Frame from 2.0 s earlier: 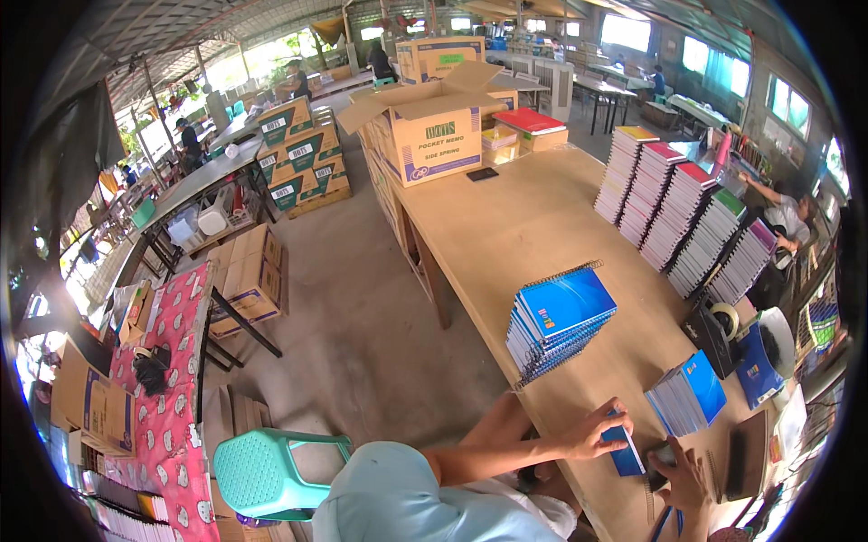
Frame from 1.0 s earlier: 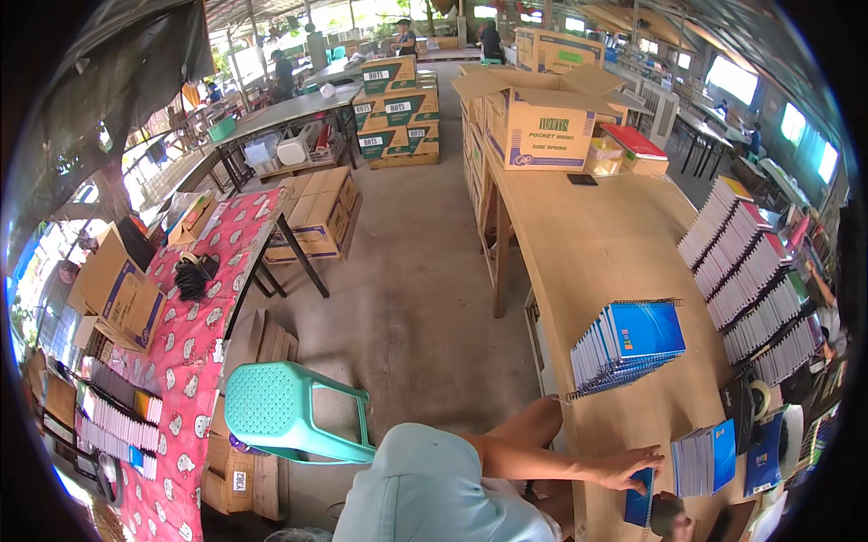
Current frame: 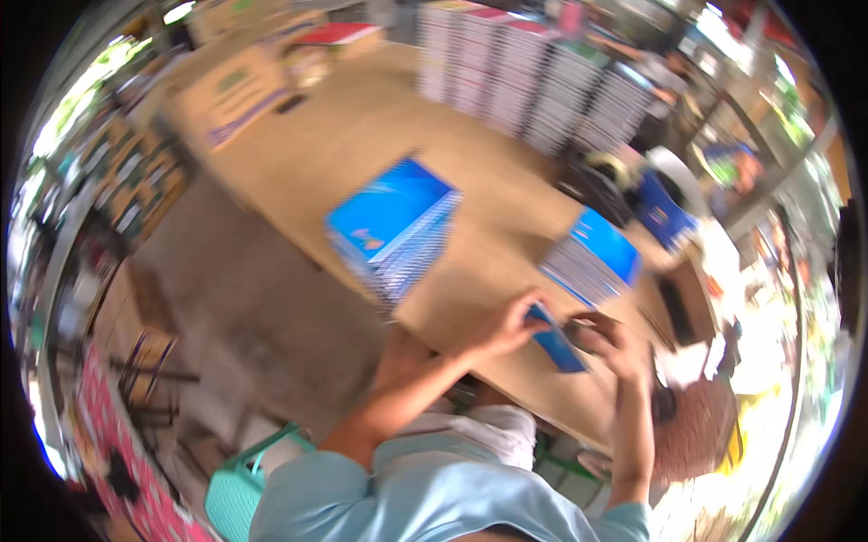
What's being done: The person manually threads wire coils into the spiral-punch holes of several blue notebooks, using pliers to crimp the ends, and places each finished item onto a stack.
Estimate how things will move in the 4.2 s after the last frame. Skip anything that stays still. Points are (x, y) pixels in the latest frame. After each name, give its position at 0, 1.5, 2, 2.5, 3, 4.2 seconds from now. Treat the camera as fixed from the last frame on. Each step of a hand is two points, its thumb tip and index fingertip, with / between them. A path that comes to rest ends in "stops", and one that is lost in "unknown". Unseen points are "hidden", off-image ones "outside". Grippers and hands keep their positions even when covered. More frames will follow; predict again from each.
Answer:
blue notebook: (556, 340) (567, 355) (562, 351) (554, 364) (555, 334) (409, 201)
blue-handled pliers: hidden hidden (648, 372) (612, 312) (664, 338) (637, 364)
black wire coil: (572, 340) (583, 350) (583, 346) (577, 355) (563, 333) (410, 175)
left hand: (549, 326)/(548, 310) (550, 331)/(551, 297) (553, 320)/(548, 272) (551, 327)/(545, 276) (543, 313)/(550, 300) (602, 293)/(617, 243)
right hand: (583, 331)/(574, 322) (596, 336)/(603, 307) (645, 369)/(658, 350) (596, 341)/(598, 310) (648, 338)/(664, 313) (628, 372)/(645, 357)

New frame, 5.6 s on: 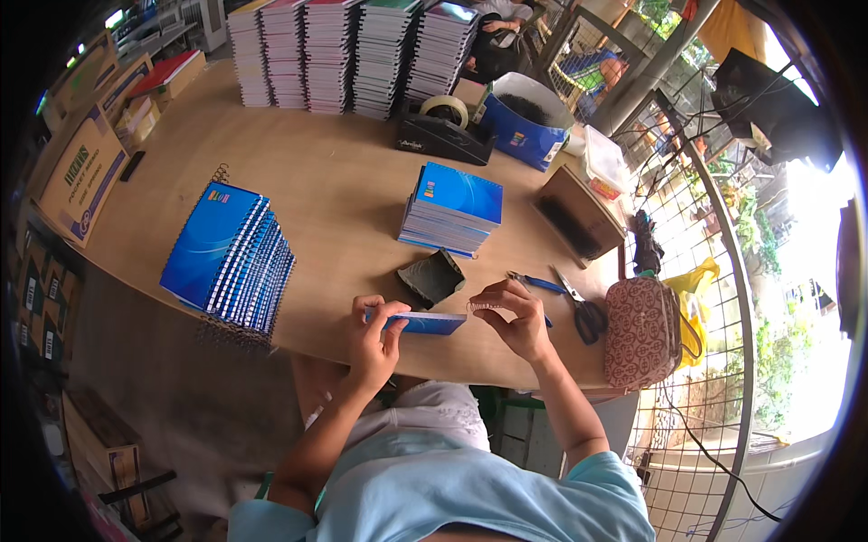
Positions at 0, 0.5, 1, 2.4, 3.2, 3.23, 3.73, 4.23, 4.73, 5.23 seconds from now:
blue notebook: (420, 322) (421, 321) (421, 324) (440, 332) (445, 332) (446, 330) (442, 325) (435, 336) (432, 338) (196, 203)
dark rubber pad: (430, 278) (430, 278) (430, 278) (464, 320) (436, 298) (444, 297) (431, 304) stops
blue-handled pliers: (534, 290) (534, 290) (534, 290) (534, 290) (534, 290) (534, 290) (527, 290) (460, 290) (448, 309) (547, 281)
black wire coil: (488, 306) (478, 312) (468, 319) (480, 345) (458, 327) (461, 326) (457, 311) (452, 316) (450, 317) (173, 173)
left hand: (406, 318)/(405, 307) (408, 316)/(406, 306) (411, 319)/(410, 311) (444, 334)/(418, 304) (407, 311)/(388, 266) (407, 312)/(388, 266) (408, 308)/(380, 253) (410, 308)/(378, 253) (411, 309)/(376, 254) (155, 239)/(144, 209)
right hand: (474, 315)/(471, 303) (474, 321)/(466, 306) (456, 323)/(452, 298) (477, 320)/(455, 313) (451, 291)/(444, 293) (451, 291)/(443, 294) (520, 298)/(531, 263) (463, 307)/(453, 275) (457, 312)/(454, 287) (544, 280)/(548, 262)

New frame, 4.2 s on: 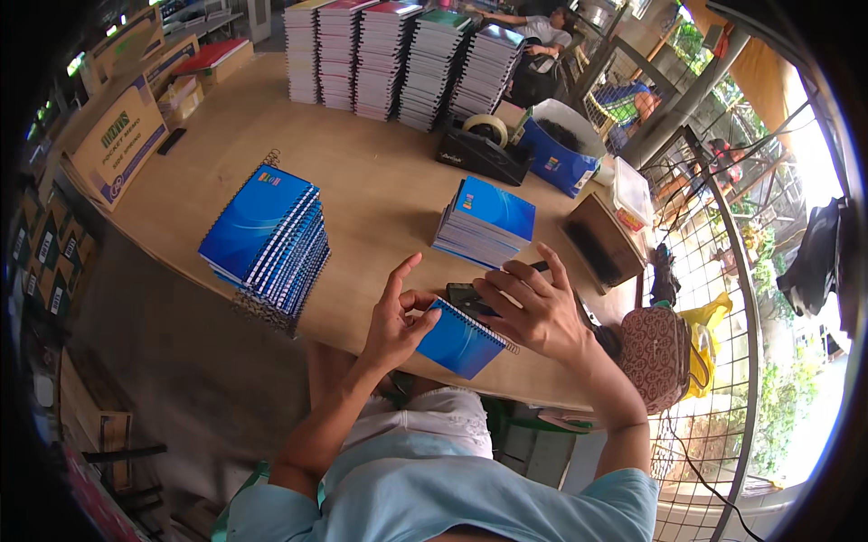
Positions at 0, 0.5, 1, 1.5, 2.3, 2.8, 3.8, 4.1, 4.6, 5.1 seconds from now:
blue notebook: (460, 341) (457, 342) (249, 180) (251, 221) stops
blue notebook: (496, 209) (496, 209) (496, 209) (496, 209) (486, 206) (463, 186) (447, 321) stops
dark rubber pad: (468, 298) (468, 298) (468, 298) (468, 298) (511, 299) stops
blue-handled pliers: (499, 291) (486, 308) (573, 296) (545, 321) (560, 317) (573, 314) stops
black wire coil: (477, 325) (476, 325) (225, 149) (234, 193) stops
left hand: (439, 311)/(415, 256) (441, 312)/(414, 256) (207, 205)/(199, 176) (206, 238)/(204, 212) (463, 180)/(442, 164) (451, 180)/(441, 160) (446, 315)/(437, 301) stops
right hand: (491, 315)/(486, 283) (485, 319)/(485, 295) (567, 299)/(573, 282) (538, 325)/(549, 304) (529, 311)/(532, 300) (579, 265)/(588, 256) (514, 322)/(508, 309) (506, 325)/(504, 313) (512, 316)/(511, 309) (499, 331)/(498, 316)

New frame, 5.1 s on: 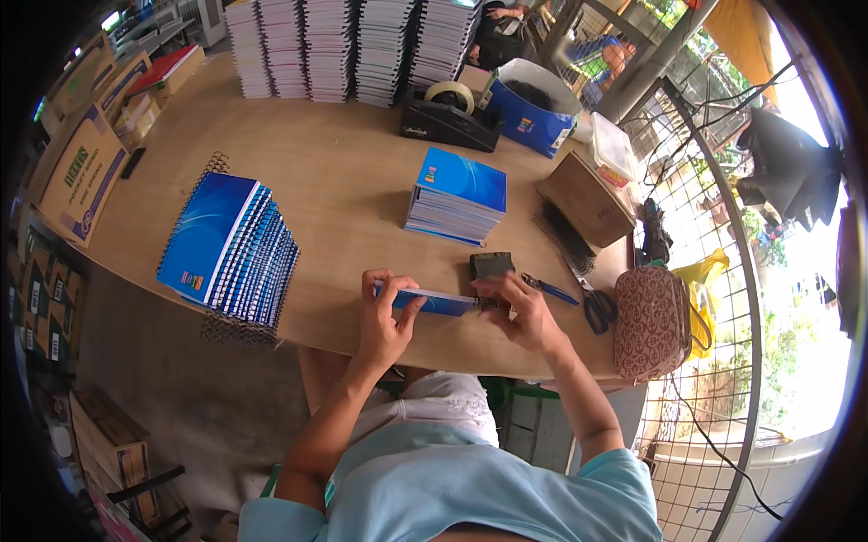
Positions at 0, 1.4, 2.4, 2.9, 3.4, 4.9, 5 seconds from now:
blue notebook: (427, 302) (425, 303) (433, 307) (429, 315) (430, 312) (399, 300) (241, 317)
dark rubber pad: (492, 275) (488, 297) (454, 289) (441, 286) (449, 285) stops
blue-handled pliers: (545, 289) (545, 289) (545, 289) (545, 289) (545, 289) (547, 250) (553, 259)
black wire coil: (494, 305) (506, 322) (474, 324) (451, 322) (441, 301) (389, 291) (240, 310)
left hand: (426, 296)/(413, 285) (436, 308)/(415, 285) (433, 308)/(403, 276) (399, 293)/(372, 251) (395, 294)/(370, 244) (318, 304)/(305, 275) (174, 247)/(184, 231)
right hand: (485, 311)/(483, 295) (501, 299)/(484, 286) (457, 298)/(448, 287) (445, 291)/(434, 284) (473, 292)/(474, 252) (526, 269)/(537, 241) (538, 275)/(549, 249)

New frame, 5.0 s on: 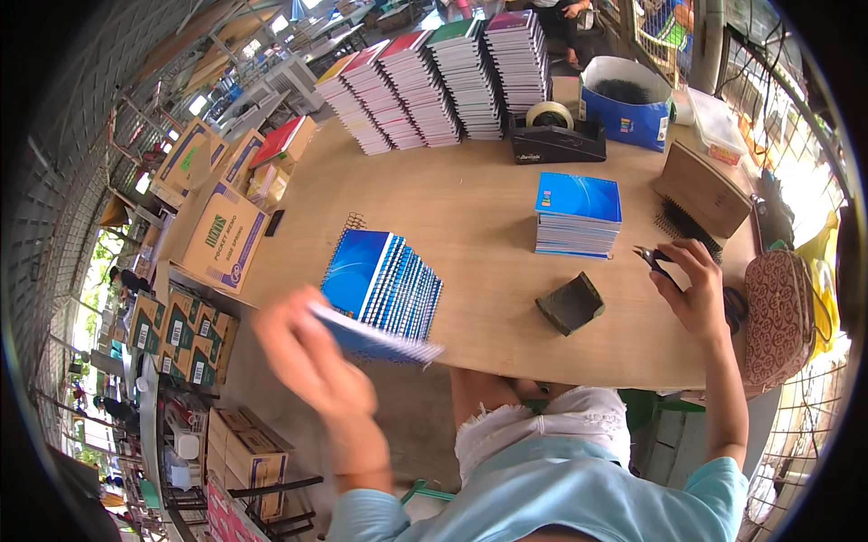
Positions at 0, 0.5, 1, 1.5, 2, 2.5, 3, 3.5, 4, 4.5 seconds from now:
blue notebook: (373, 337) (352, 288) (349, 274) stops
blue notebook: (579, 196) (579, 196) (579, 196) (569, 195) (548, 291) (554, 312) (554, 314) (553, 316) (541, 322) (538, 328)
dark rubber pad: (570, 304) (570, 304) (568, 300) (625, 297) (625, 297) (625, 297) (625, 297) (625, 297) (620, 302) (614, 297)
blue-handled pliers: (659, 262) (661, 294) (679, 292) stops
black wire coil: (380, 335) (358, 303) (342, 278) (330, 260) stops
black wire coil: hidden hidden hidden hidden (655, 265) (611, 304) (612, 309) (600, 314) (599, 331) (596, 334)
left hand: (320, 293)/(327, 282) (383, 224)/(388, 225) (430, 259)/(426, 221) (544, 182)/(527, 178) (506, 284)/(517, 256) (536, 308)/(528, 298) (535, 309)/(526, 299) (539, 311)/(529, 302) (543, 323)/(517, 304) (544, 334)/(514, 311)
right hand: (656, 279)/(662, 250) (662, 307)/(670, 282) (563, 325)/(573, 291) (663, 244)/(670, 236) (663, 267)/(655, 253) (608, 303)/(603, 294) (602, 316)/(602, 304) (589, 320)/(595, 307) (610, 329)/(607, 295) (604, 318)/(609, 285)

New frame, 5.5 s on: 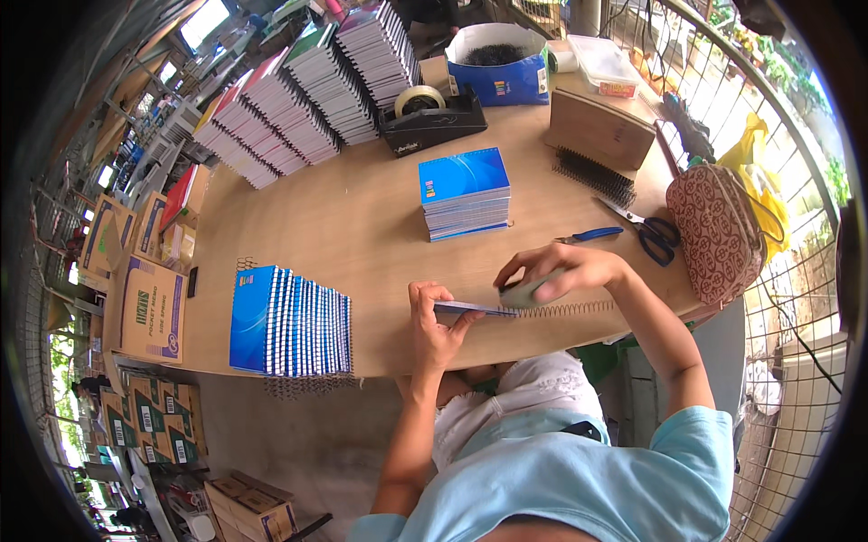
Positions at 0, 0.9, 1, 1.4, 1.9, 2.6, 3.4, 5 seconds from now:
blue notebook: (475, 310) (484, 304) (483, 314) (492, 307) (486, 308) (478, 323) (373, 287) (242, 325)
blue notebook: (462, 175) (462, 175) (462, 175) (462, 175) (462, 175) (462, 175) (462, 175) (436, 179)
dark rubber pad: (529, 290) (501, 269) (486, 287) (477, 275) (471, 283) stops
blue-handled pliers: (590, 240) (590, 240) (590, 240) (590, 240) (590, 240) (481, 278) (570, 213) (597, 255)
black wire coil: (559, 310) (526, 300) (502, 323) (511, 297) (496, 294) (482, 300) (338, 261) (226, 311)
left hand: (485, 309)/(448, 296) (454, 300)/(423, 275) (446, 298)/(418, 275) (452, 299)/(420, 273) (447, 304)/(412, 273) (444, 311)/(390, 264) (312, 340)/(283, 312) (413, 180)/(399, 174)
right hand: (534, 290)/(517, 286) (497, 281)/(492, 271) (492, 297)/(488, 285) (476, 278)/(477, 281) (494, 282)/(479, 245) (498, 288)/(476, 265) (556, 234)/(552, 202) (569, 186)/(574, 174)

